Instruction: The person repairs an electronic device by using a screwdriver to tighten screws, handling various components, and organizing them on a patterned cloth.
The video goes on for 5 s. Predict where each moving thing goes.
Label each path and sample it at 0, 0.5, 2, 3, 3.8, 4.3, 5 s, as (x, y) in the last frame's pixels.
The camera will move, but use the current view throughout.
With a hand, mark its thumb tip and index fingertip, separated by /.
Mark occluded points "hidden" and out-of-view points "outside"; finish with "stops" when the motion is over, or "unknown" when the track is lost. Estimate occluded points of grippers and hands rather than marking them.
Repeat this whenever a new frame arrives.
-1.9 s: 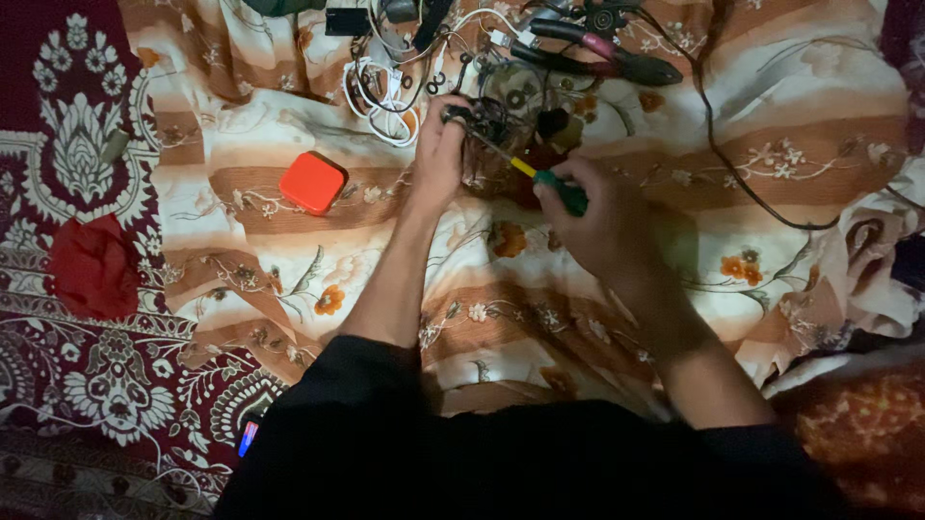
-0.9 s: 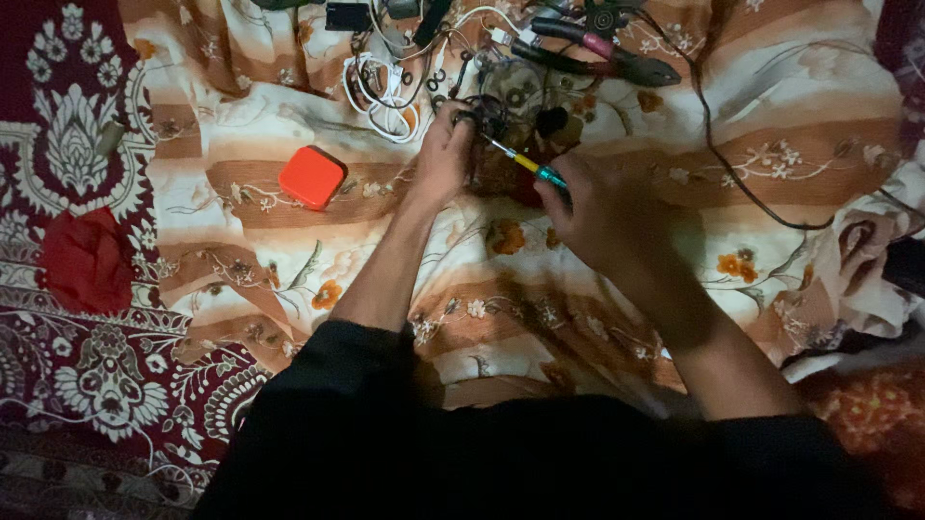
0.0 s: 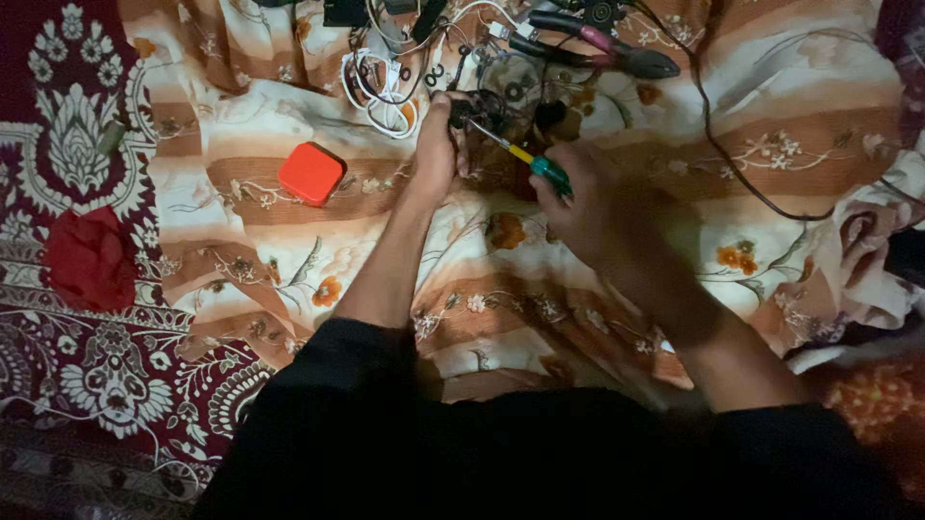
green and yellow screwdriver: (532, 162) (536, 160) (518, 173) (512, 168) (541, 176) (497, 121) (500, 121)
left hand: (440, 96)/(468, 101) (448, 94)/(461, 112) (430, 96)/(455, 111) (426, 103)/(454, 121) (426, 90)/(458, 109) (437, 104)/(466, 104) (446, 106)/(470, 108)
right hand: (534, 179)/(552, 156) (546, 171)/(556, 160) (523, 183)/(533, 178) (528, 192)/(522, 163) (535, 191)/(552, 156) (475, 128)/(488, 121) (476, 133)/(490, 120)

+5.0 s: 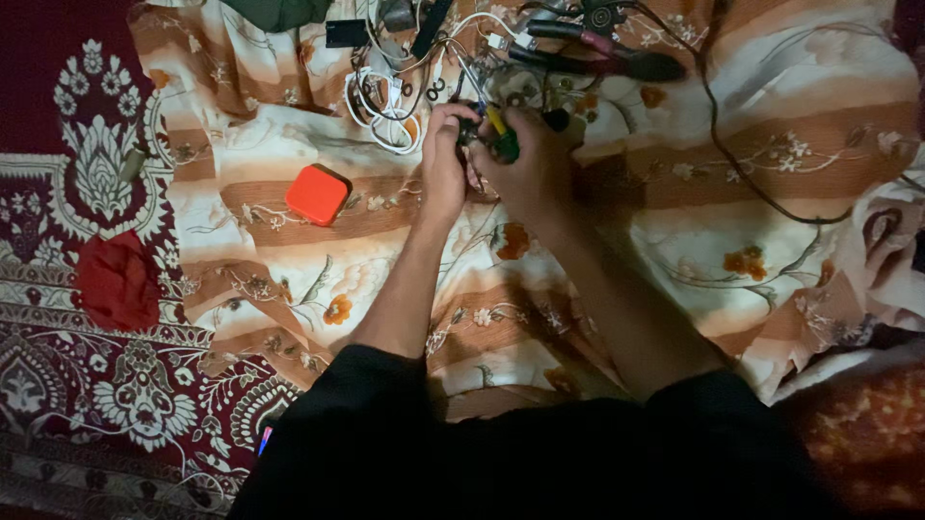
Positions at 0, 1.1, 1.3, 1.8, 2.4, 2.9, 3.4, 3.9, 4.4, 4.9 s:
green and yellow screwdriver: (502, 133) (509, 141) (505, 141) (507, 137) (513, 135) (511, 141) (553, 130) (539, 132) stops
small dark socket part with metal contacts: (467, 133) (479, 124) (478, 124) (480, 126) (491, 122) (490, 123) (442, 110) (491, 122) (504, 128) (503, 130)
left hand: (448, 118)/(473, 120) (459, 115)/(477, 100) (459, 116)/(474, 101) (461, 118)/(473, 109) (474, 120)/(482, 102) (476, 127)/(476, 112) (416, 103)/(436, 92) (470, 119)/(482, 104) (493, 132)/(496, 110) (502, 148)/(499, 114)
right hand: (478, 145)/(492, 131) (479, 151)/(490, 150) (482, 155)/(490, 155) (483, 158)/(487, 161) (498, 144)/(494, 157) (490, 149)/(491, 155) (530, 137)/(550, 133) (508, 135)/(525, 123) (515, 138)/(533, 128) (522, 129)/(528, 139)

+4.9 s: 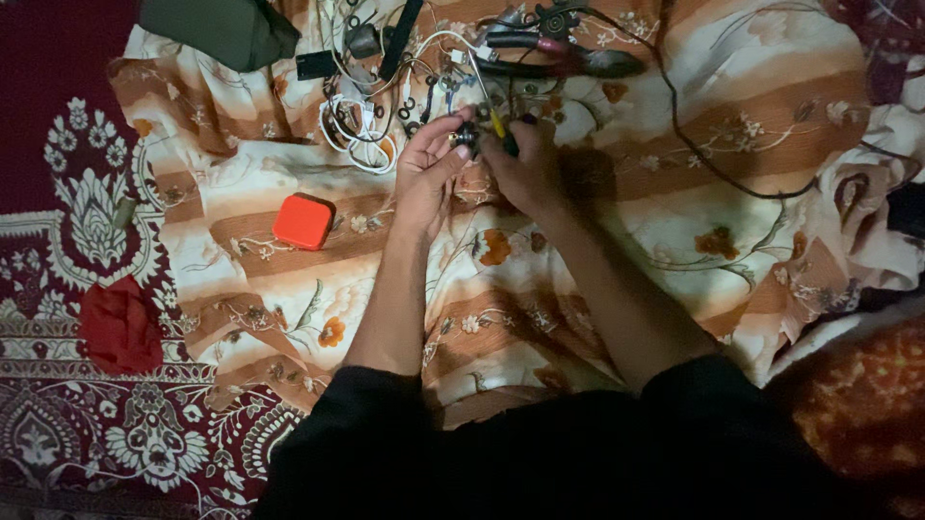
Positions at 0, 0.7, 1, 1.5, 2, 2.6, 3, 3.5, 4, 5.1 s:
green and yellow screwdriver: (502, 133) (505, 125) (469, 145) (515, 112) (545, 102) stops
small dark socket part with metal contacts: (465, 137) (463, 132) (403, 109) (404, 111) (429, 114) (464, 127) (461, 133) (463, 139) (459, 145) hidden
black round cap: (514, 128) (514, 128) (514, 128) (514, 128) (520, 132) (475, 130) (481, 133) (476, 141) (471, 150) hidden
left hand: (467, 154)/(459, 122) (462, 149)/(451, 112) (395, 125)/(386, 97) (397, 125)/(387, 94) (417, 125)/(415, 99) (458, 136)/(455, 121) (459, 144)/(452, 125) (464, 148)/(457, 131) (444, 131)/(463, 170) (414, 131)/(445, 133)
right hand: (483, 135)/(491, 143) (489, 129)/(496, 126) (509, 164)/(506, 129) (560, 128)/(573, 78) (525, 142)/(509, 110) (482, 147)/(474, 109) (474, 150)/(477, 118) (481, 132)/(489, 130) (459, 153)/(471, 137) outside

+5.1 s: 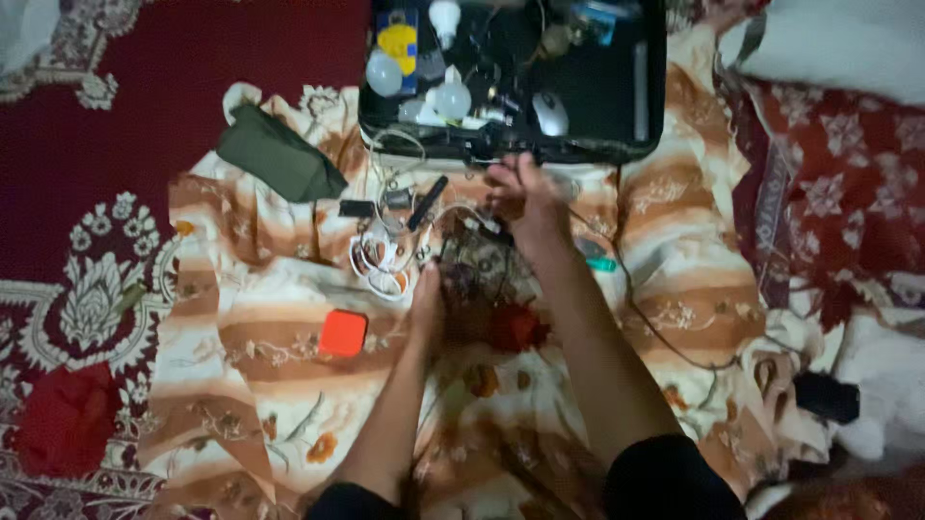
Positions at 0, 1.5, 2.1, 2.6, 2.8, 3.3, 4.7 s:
small red rag: (516, 328) (516, 328) (510, 272) (473, 273) (487, 281) (492, 272) (500, 274)
left hand: (430, 264)/(453, 270) (451, 269)/(456, 273) (465, 272)/(466, 268) (479, 283)/(475, 265) (481, 283)/(472, 265) (480, 275)/(470, 261) outside
right hand: (531, 164)/(507, 169) (552, 242)/(562, 234) (519, 264)/(517, 258) (493, 279)/(487, 265) (501, 266)/(494, 263) (509, 263)/(501, 255) (511, 259)/(510, 266)

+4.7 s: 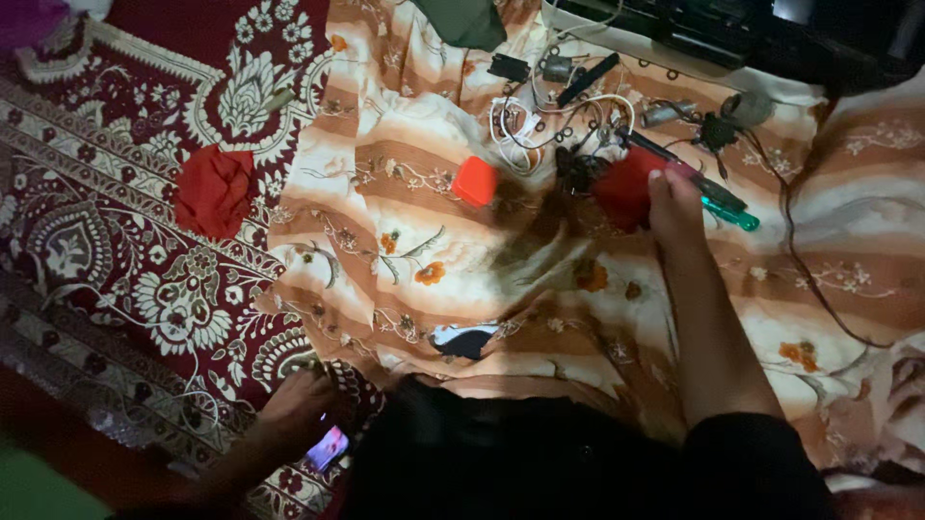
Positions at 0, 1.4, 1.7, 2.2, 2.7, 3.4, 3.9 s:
small red rag: (627, 188) (624, 180) (616, 189) (593, 246) (554, 369) (525, 388) (533, 402)
orange and white floral sheet: (585, 263) (555, 240) (556, 251) (555, 248) (547, 232) (601, 249) (601, 249)
left hand: (335, 418)/(337, 410) (307, 373)/(301, 360) (336, 340)/(310, 312) (215, 322)/(218, 321) (87, 311)/(92, 315) (327, 243)/(304, 215) (630, 197)/(641, 175)
right hand: (655, 172)/(646, 181) (644, 168)/(642, 178) (637, 177)/(633, 182) (573, 253)/(574, 239) (528, 397)/(527, 383) (528, 389)/(517, 373) (542, 409)/(524, 402)

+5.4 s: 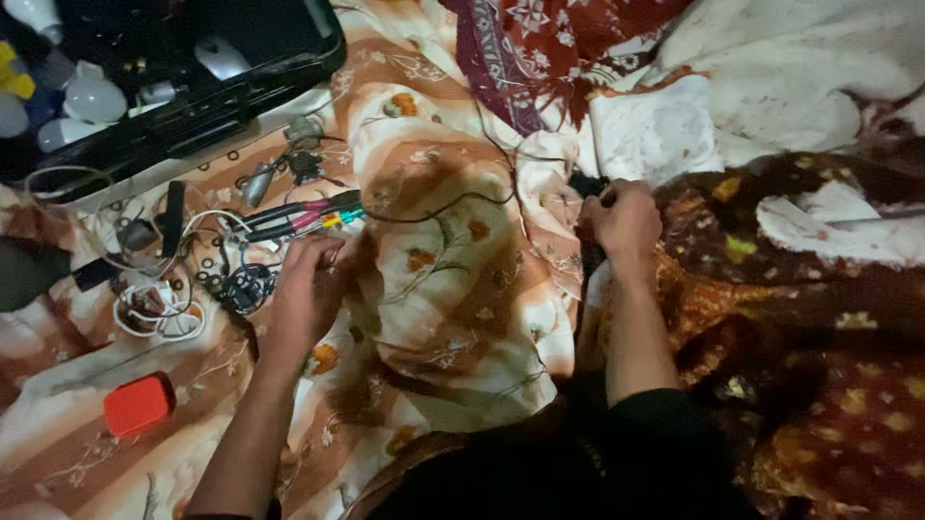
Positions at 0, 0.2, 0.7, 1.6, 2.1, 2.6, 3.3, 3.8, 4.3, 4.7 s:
small red rag: hidden (586, 228) (575, 215) (552, 87) (539, 14) hidden hidden (317, 213) (304, 405) (299, 315)
orange and white floral sheet: (347, 325) (347, 325) (347, 325) (356, 317) (317, 309) (324, 308) (317, 333) (311, 351) stops
black power adapter with cord: (590, 188) (592, 190) (589, 169) (307, 213) (289, 197) (171, 239) (121, 327) (185, 301) (270, 174) (270, 174)
orange square case: (137, 406) (137, 406) (137, 406) (137, 406) (137, 406) (137, 406) (137, 406) (137, 406) (137, 406) (226, 338)
left hand: (340, 270)/(338, 242) (373, 243)/(371, 221) (483, 235)/(469, 159) (338, 215)/(322, 175) (324, 199)/(303, 173) (225, 259)/(198, 222) (170, 328)/(131, 309) (212, 293)/(167, 279) (222, 236)/(218, 219) (250, 345)/(208, 318)
right hand: (586, 201)/(605, 195) (590, 201)/(611, 186) (567, 187)/(606, 166) (755, 102)/(745, 95) (535, 10)/(543, 9) outside unknown

